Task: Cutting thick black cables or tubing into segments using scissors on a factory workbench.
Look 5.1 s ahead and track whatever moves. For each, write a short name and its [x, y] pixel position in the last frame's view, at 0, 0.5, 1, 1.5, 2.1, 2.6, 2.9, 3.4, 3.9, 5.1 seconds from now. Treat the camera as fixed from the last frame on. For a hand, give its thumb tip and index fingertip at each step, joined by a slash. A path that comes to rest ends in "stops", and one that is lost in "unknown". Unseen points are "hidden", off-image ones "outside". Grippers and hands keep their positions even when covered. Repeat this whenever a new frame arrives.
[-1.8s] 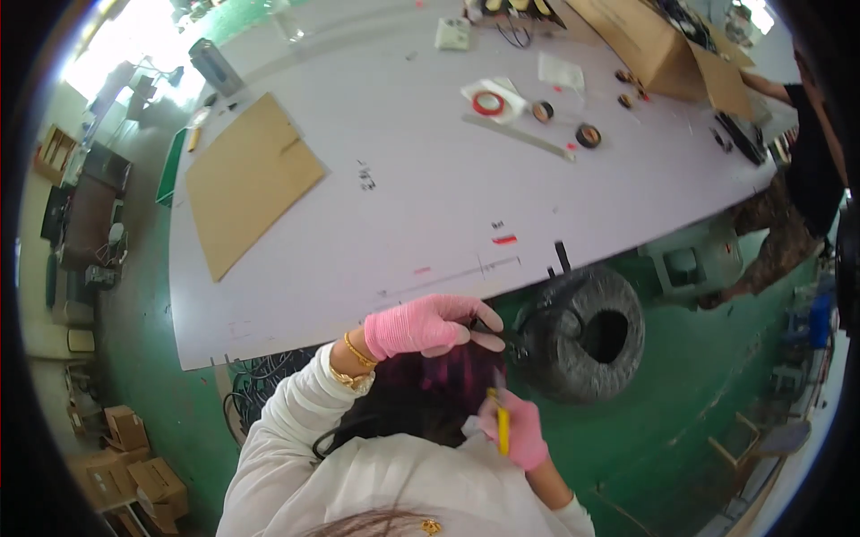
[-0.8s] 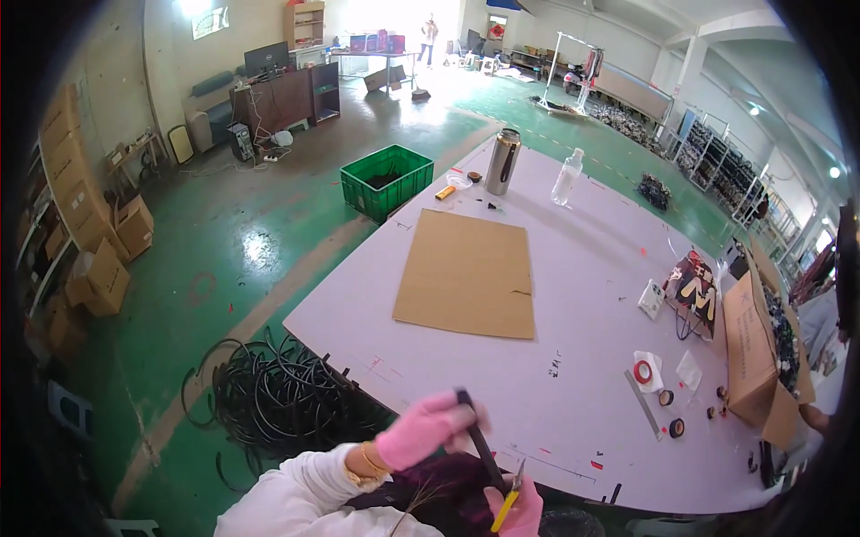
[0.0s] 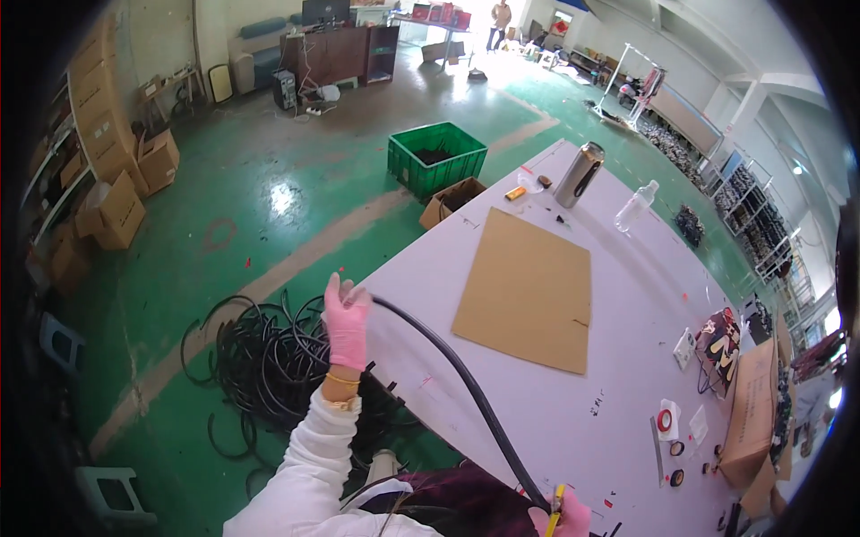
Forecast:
yellow-handled scissors: [555, 511] [573, 504] [560, 486] [553, 476] [553, 477] [551, 485] [584, 521] outside outside hidden
thick black tubing: [466, 379] [475, 413] [458, 397] [449, 392] [449, 395] [450, 407] [472, 448] [517, 507] [543, 507] [488, 407]
left hand: [363, 289]/[343, 271] [422, 336]/[404, 341] [412, 332]/[392, 339] [405, 327]/[386, 336] [403, 326]/[384, 334] [406, 324]/[401, 285] [369, 308]/[371, 274] [364, 294]/[371, 266] [362, 290]/[369, 262] [408, 316]/[399, 284]
right hand: [537, 507]/[550, 504] [553, 512]/[557, 497] [534, 495]/[530, 494] [523, 480]/[527, 489] [525, 484]/[530, 492] [532, 482]/[530, 482] [573, 519]/[570, 521] outside outside outside/[644, 513]

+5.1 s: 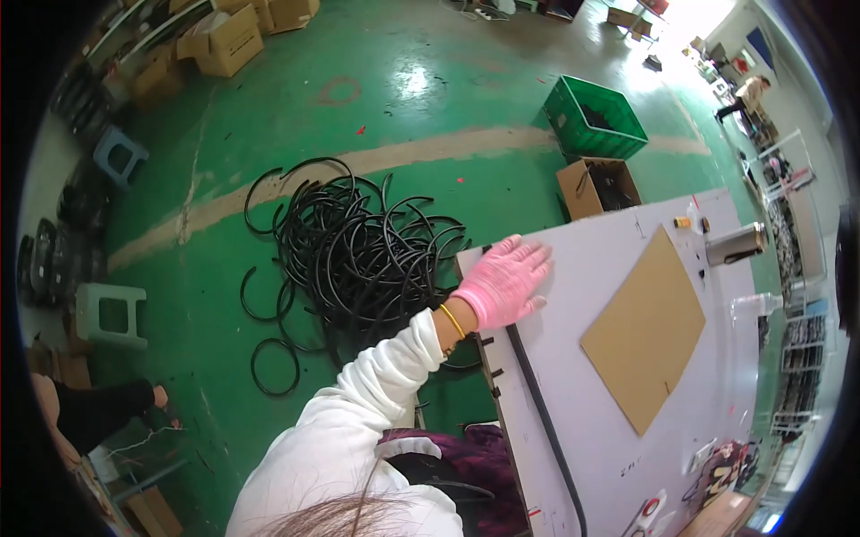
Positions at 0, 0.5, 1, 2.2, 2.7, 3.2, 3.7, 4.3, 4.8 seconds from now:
thick black tubing: [543, 409] [550, 411] [554, 458] [526, 495] [509, 483] [504, 480] [496, 476] [538, 479] [553, 492]
left hand: [540, 298]/[548, 257] [543, 309]/[548, 264] [508, 263]/[529, 231] [501, 242]/[523, 218] unknown

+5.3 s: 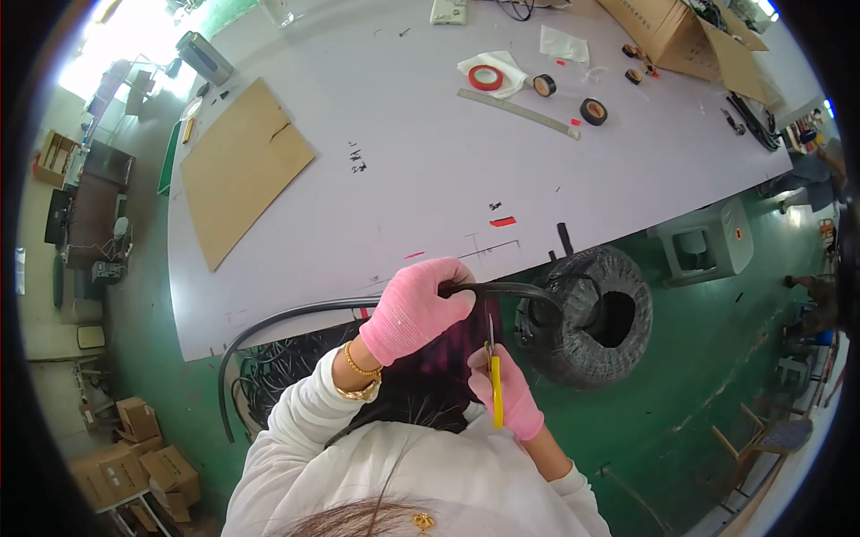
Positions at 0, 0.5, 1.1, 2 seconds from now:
yellow-handled scissors: [494, 376] [473, 368] [473, 369] [480, 376]
thick black tubing: [352, 302] [444, 300] [445, 303] [470, 321]
left hand: [463, 298]/[465, 290] [447, 311]/[449, 305] [443, 314]/[446, 305] [443, 335]/[488, 326]
right hand: [475, 364]/[473, 368] [450, 363]/[457, 365] [446, 366]/[460, 371] [462, 376]/[466, 379]

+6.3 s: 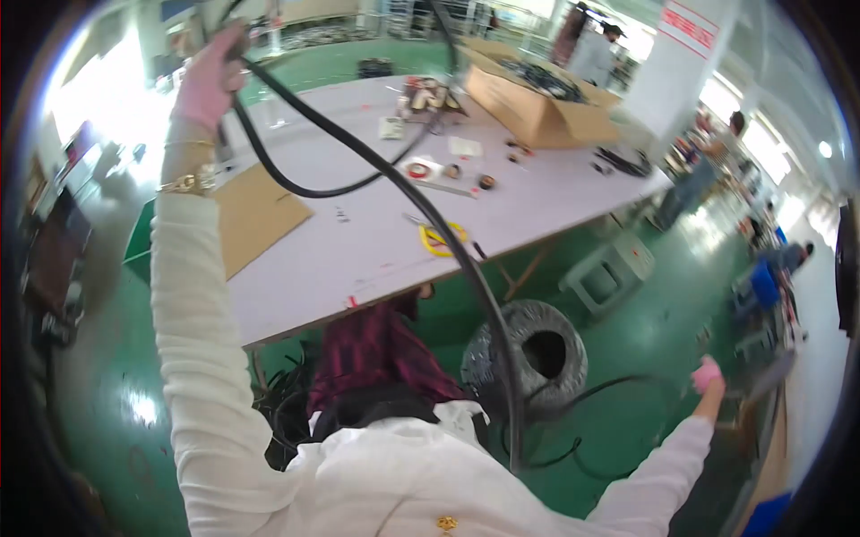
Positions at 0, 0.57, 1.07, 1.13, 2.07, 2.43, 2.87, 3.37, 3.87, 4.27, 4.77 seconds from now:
thick black tubing: [383, 164] [164, 149] [156, 248] [161, 272] [185, 357] [197, 329] [204, 343] [201, 352] [201, 362] stops
right hand: [649, 358]/[653, 347] [329, 263]/[319, 209] [415, 245]/[418, 245] [483, 224]/[482, 225] [258, 330]/[255, 331] [269, 322]/[260, 314] [262, 326]/[251, 322] [257, 336]/[240, 334] [258, 334]/[243, 333] [252, 332]/[235, 329] [253, 337]/[243, 338]

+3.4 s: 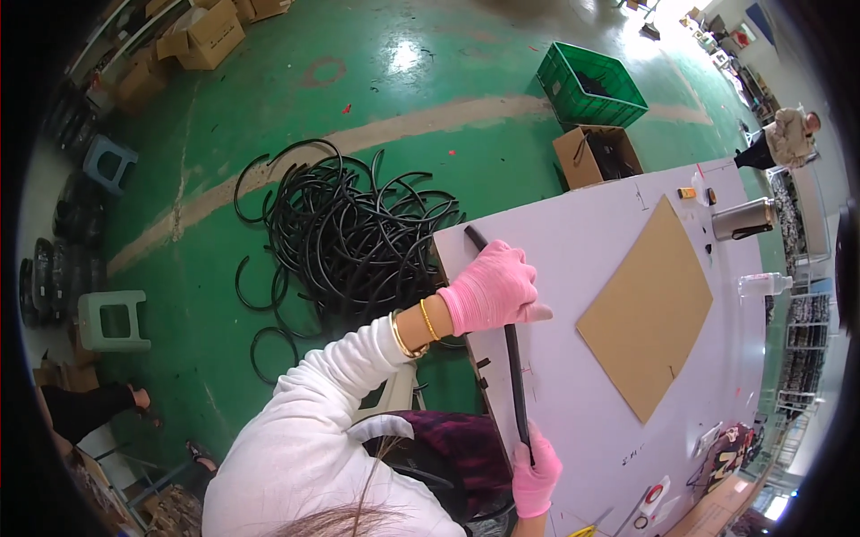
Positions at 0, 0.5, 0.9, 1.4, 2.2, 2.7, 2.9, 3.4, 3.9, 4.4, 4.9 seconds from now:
thick black tubing: [516, 369] [503, 368] [505, 363] [505, 378] [527, 480] [520, 484] [520, 481] [506, 471] [516, 480] [531, 479] [547, 480]
left hand: [538, 307]/[509, 300] [517, 308]/[495, 299] [516, 303]/[492, 296] [513, 294]/[537, 247] [487, 236]/[516, 208] [483, 228]/[511, 201] [485, 228]/[513, 200] unknown
right hand: [523, 445]/[529, 423] [525, 444]/[530, 423] [528, 441]/[536, 418] [523, 449]/[524, 428] outside outside outside outside outside outside outside

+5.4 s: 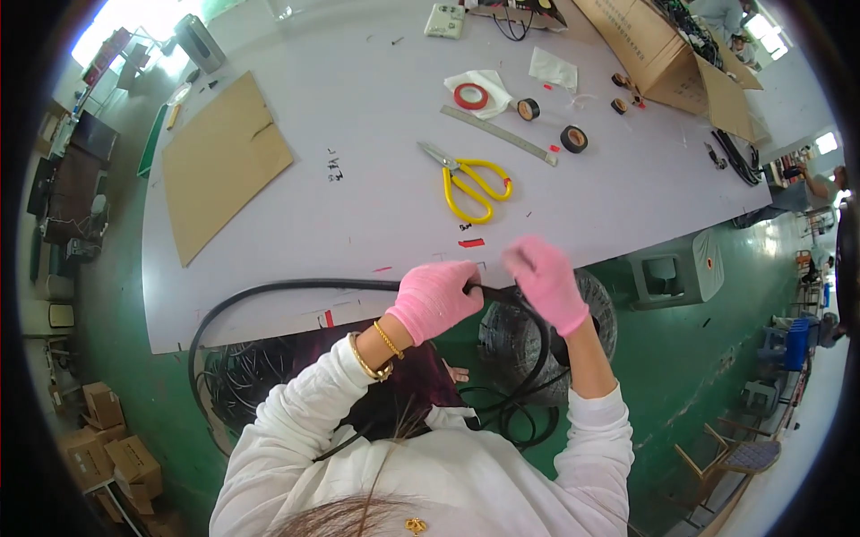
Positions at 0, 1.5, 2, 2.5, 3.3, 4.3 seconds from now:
yellow-handled scissors: [465, 180] [409, 393] [409, 387] [410, 386] [408, 399] [439, 372]
thick black tubing: [349, 283] [386, 319] [383, 322] [385, 318] [413, 331] [367, 358]
left hand: [473, 291]/[469, 285] [374, 326]/[376, 326] [375, 329]/[375, 327] [374, 326]/[376, 322] [361, 349]/[407, 334] [230, 365]/[238, 319]
right hand: [497, 267]/[505, 259] [388, 390]/[388, 383] [401, 365]/[395, 376] [382, 388]/[389, 386] [385, 401]/[391, 401] [399, 376]/[419, 366]

